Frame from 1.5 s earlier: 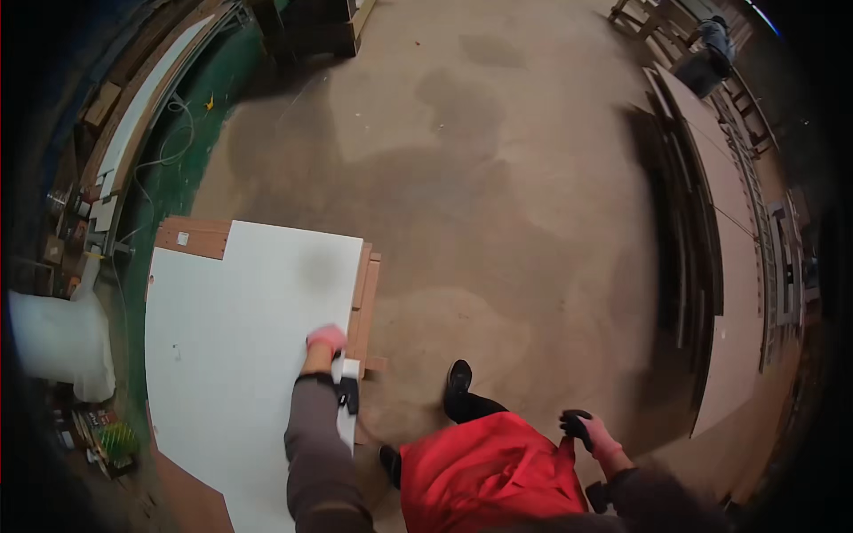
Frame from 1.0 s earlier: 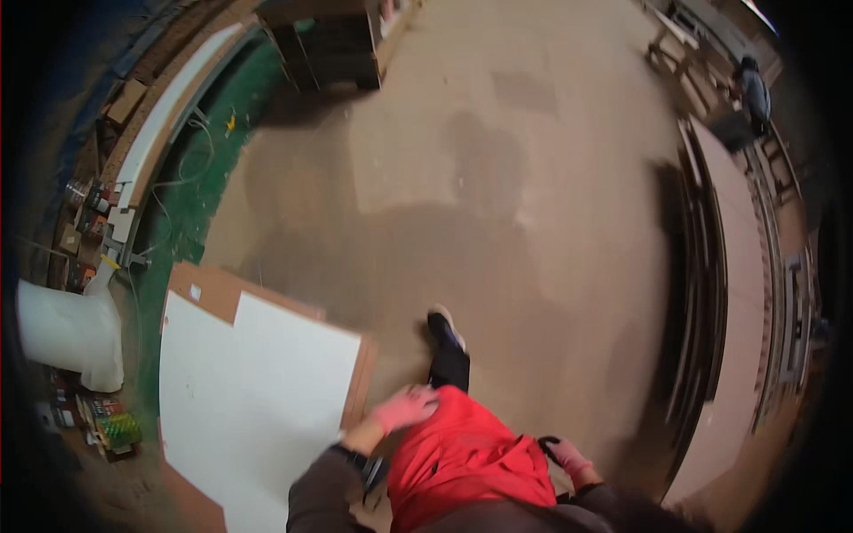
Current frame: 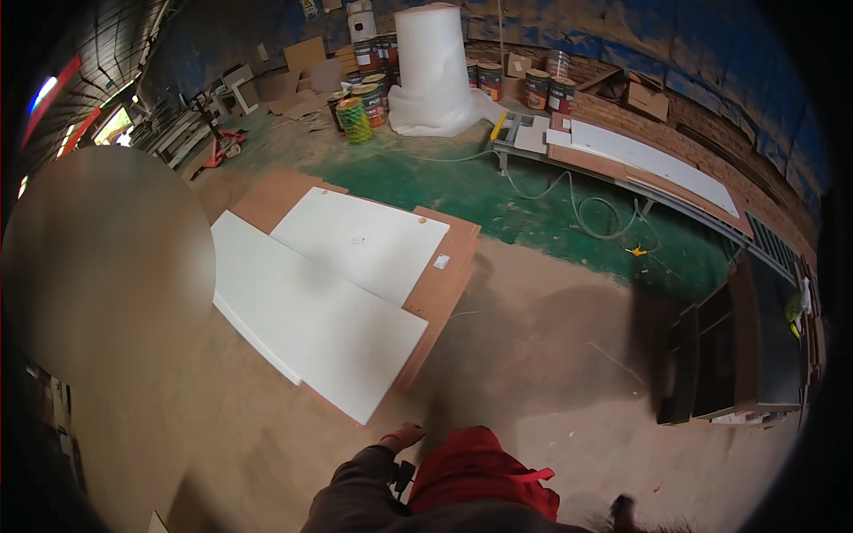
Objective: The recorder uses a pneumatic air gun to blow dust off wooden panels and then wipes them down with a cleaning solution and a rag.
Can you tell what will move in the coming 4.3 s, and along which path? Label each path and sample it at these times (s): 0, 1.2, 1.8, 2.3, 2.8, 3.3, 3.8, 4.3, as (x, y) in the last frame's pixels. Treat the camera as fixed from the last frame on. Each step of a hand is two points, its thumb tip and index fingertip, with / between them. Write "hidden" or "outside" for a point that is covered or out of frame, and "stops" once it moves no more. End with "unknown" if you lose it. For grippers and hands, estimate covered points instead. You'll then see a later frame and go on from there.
yellow air gun with hose: (637, 252) (637, 252) (637, 252) (637, 252) (637, 252) (637, 252) (651, 231) (663, 213)
left hand: (424, 432)/(422, 436) (568, 190)/(568, 187) (654, 143)/(653, 142) (651, 121)/(651, 123) (646, 167)/(641, 166) (627, 214)/(617, 217) (639, 190)/(639, 197) (638, 180)/(640, 186)
right hand: (622, 481)/(620, 485) (645, 361)/(640, 368) (682, 241)/(680, 250) (676, 261)/(674, 271) (678, 225)/(676, 231) (653, 234)/(652, 241) (678, 220)/(663, 216) (661, 179)/(656, 180)

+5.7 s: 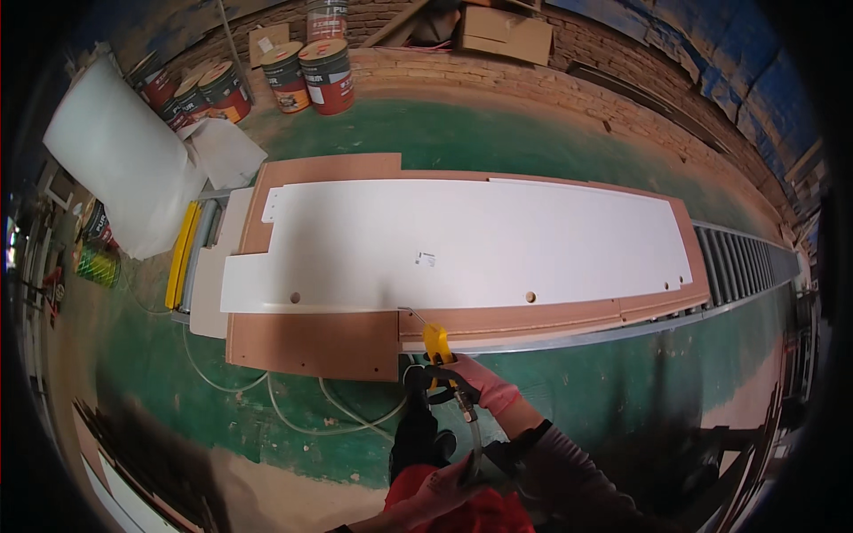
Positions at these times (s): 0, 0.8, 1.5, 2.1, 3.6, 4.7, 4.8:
long white panel with round hinge holes: (480, 244) (480, 244) (498, 238) (513, 261) (492, 285) (601, 211) (592, 213)
yellow air gun with hose: (437, 345) (611, 288) (553, 338) (611, 370) (574, 377) (667, 316) (673, 303)
left hand: (486, 484)/(484, 455) (402, 322)/(389, 285) (452, 317)/(434, 288) (442, 350)/(425, 322) (476, 379)/(484, 365) (447, 210)/(452, 180) (445, 197)/(442, 170)
right hand: (431, 368)/(425, 364) (592, 276)/(590, 277) (549, 319)/(541, 319) (611, 343)/(606, 339) (571, 367)/(565, 365) (682, 300)/(675, 288) (690, 287)/(679, 280)

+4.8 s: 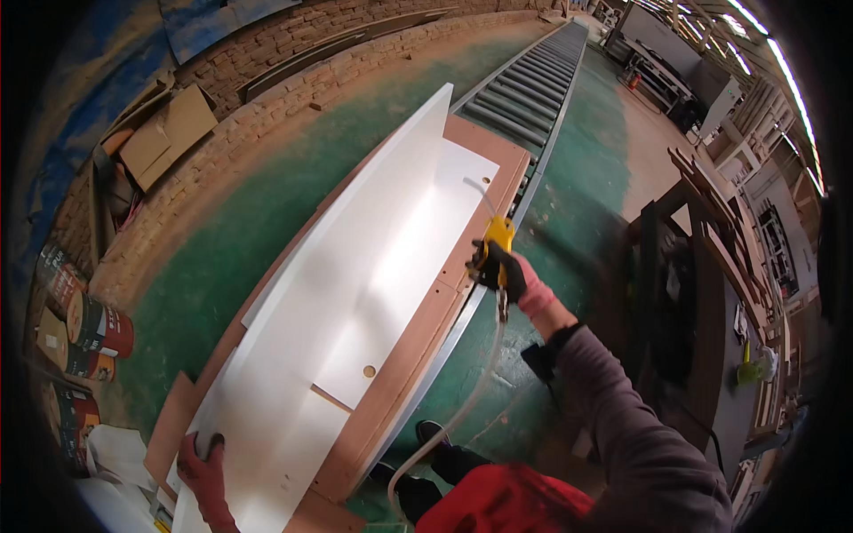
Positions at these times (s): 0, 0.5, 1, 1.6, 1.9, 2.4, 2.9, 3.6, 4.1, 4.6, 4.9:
long white panel with round hinge holes: (320, 306) (308, 306) (281, 361) (230, 440) (228, 444) (244, 420) (295, 329) (339, 382) (373, 410) (377, 410) (384, 396)
yellow air gun with hose: (498, 239) (396, 376) (367, 392) outside (262, 507) (306, 467) (466, 323) hidden hidden hidden hidden
left hand: (222, 450)/(197, 432) (208, 433)/(186, 424) (214, 421)/(189, 412) (225, 408)/(204, 402) (229, 413)/(209, 408) (231, 419)/(211, 407) (224, 439)/(200, 425) (291, 494)/(275, 468) (375, 500)/(352, 487) (300, 442)/(280, 434) (290, 433)/(281, 434)
right hand: (496, 244)/(478, 243) (406, 391)/(399, 394) (381, 409)/(374, 408) outside outside/(286, 526) (321, 480)/(313, 465) (450, 327)/(453, 334) (384, 416)/(362, 407) (456, 431)/(447, 437) (465, 421)/(460, 436) (465, 423)/(458, 440)

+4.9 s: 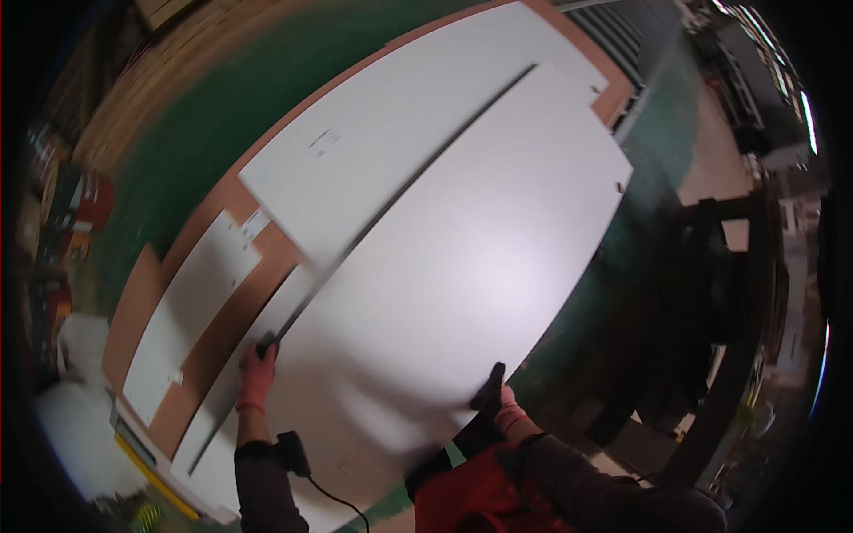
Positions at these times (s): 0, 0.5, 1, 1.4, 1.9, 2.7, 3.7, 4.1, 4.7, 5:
long white panel with round hinge holes: (416, 317) (444, 333) (568, 268) (703, 275) hidden outside (681, 481) (680, 480) (678, 476) (683, 474)
left hand: (272, 349)/(260, 347) (215, 394)/(215, 398) (176, 455)/(158, 432) unknown
right hand: (496, 366)/(482, 385) (533, 404)/(525, 426) (599, 417)/(584, 442) (632, 460)/(589, 488) unknown

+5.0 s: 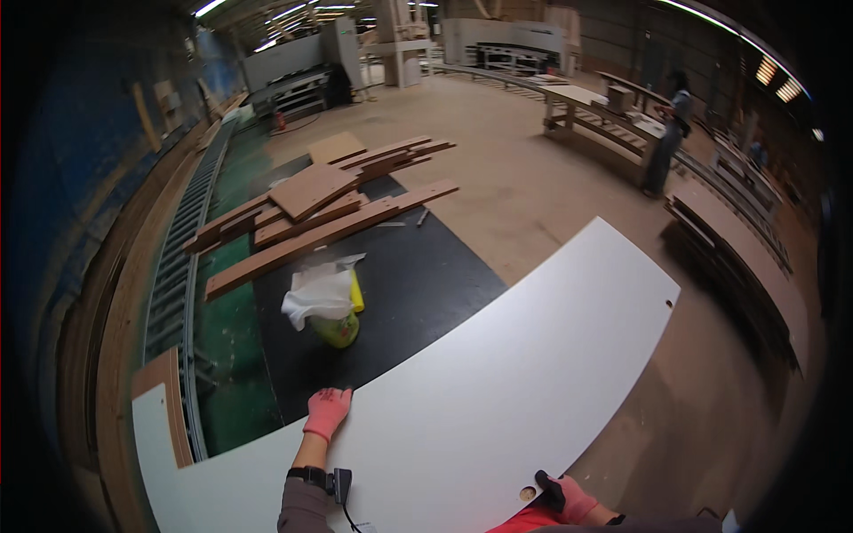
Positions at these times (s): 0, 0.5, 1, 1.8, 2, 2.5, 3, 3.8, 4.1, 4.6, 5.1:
long white panel with round hinge holes: (437, 429) (447, 442) (449, 427) (433, 385) (437, 387) (423, 417) (428, 431) stops
green plastic bottle with yellow cap: (336, 326) (336, 326) (336, 326) (336, 326) (336, 326) (336, 326) (314, 348) (371, 325) (374, 362) (356, 367) (373, 370)
white rag: (317, 297) (317, 297) (317, 297) (317, 297) (317, 297) (317, 297) (301, 310) (424, 349) (428, 401) (432, 393) (438, 363)
left hand: (347, 392)/(340, 400) (377, 395)/(374, 380) outside outside (350, 512)/(356, 500) (342, 403)/(325, 383) (339, 346)/(323, 330) (351, 346)/(339, 321) (353, 388)/(364, 372) (348, 390)/(362, 373) (375, 382)/(362, 358)
right hand: (537, 474)/(535, 486) (543, 478)/(541, 474) (540, 467)/(533, 479) (519, 468)/(515, 475) (518, 472)/(517, 477) (527, 465)/(526, 460) (320, 341)/(302, 295) (434, 342)/(418, 345) (440, 383)/(416, 387) (448, 378)/(417, 382) (459, 344)/(427, 345)

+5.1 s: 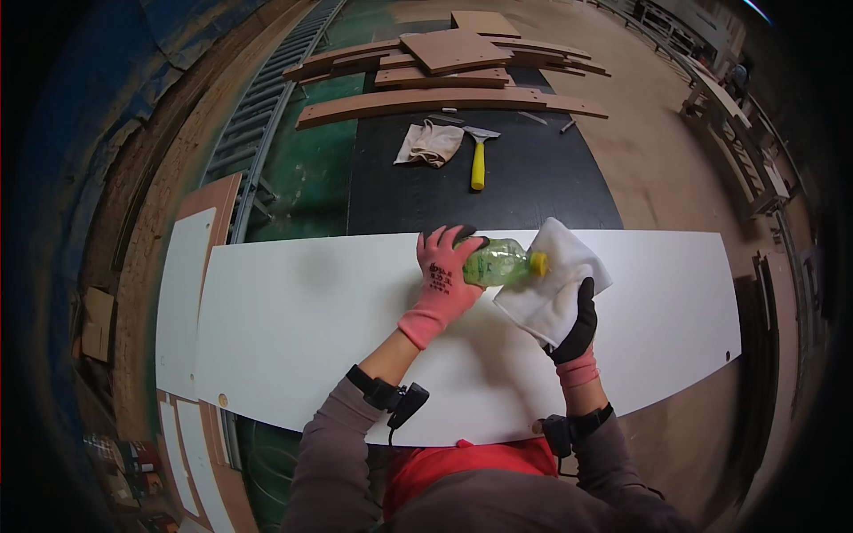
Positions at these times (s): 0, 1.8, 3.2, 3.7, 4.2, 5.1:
green plastic bottle with yellow cap: (490, 263) (450, 177) stops
white rag: (553, 284) (616, 235) (733, 344) (707, 346) (745, 331) (675, 252)
left hand: (480, 275)/(480, 244) (518, 323)/(501, 299) unknown
right hand: (590, 277)/(553, 260) (590, 259)/(592, 244) (718, 359)/(728, 351) (680, 363)/(693, 337) (747, 334)/(742, 333) (652, 266)/(652, 254)

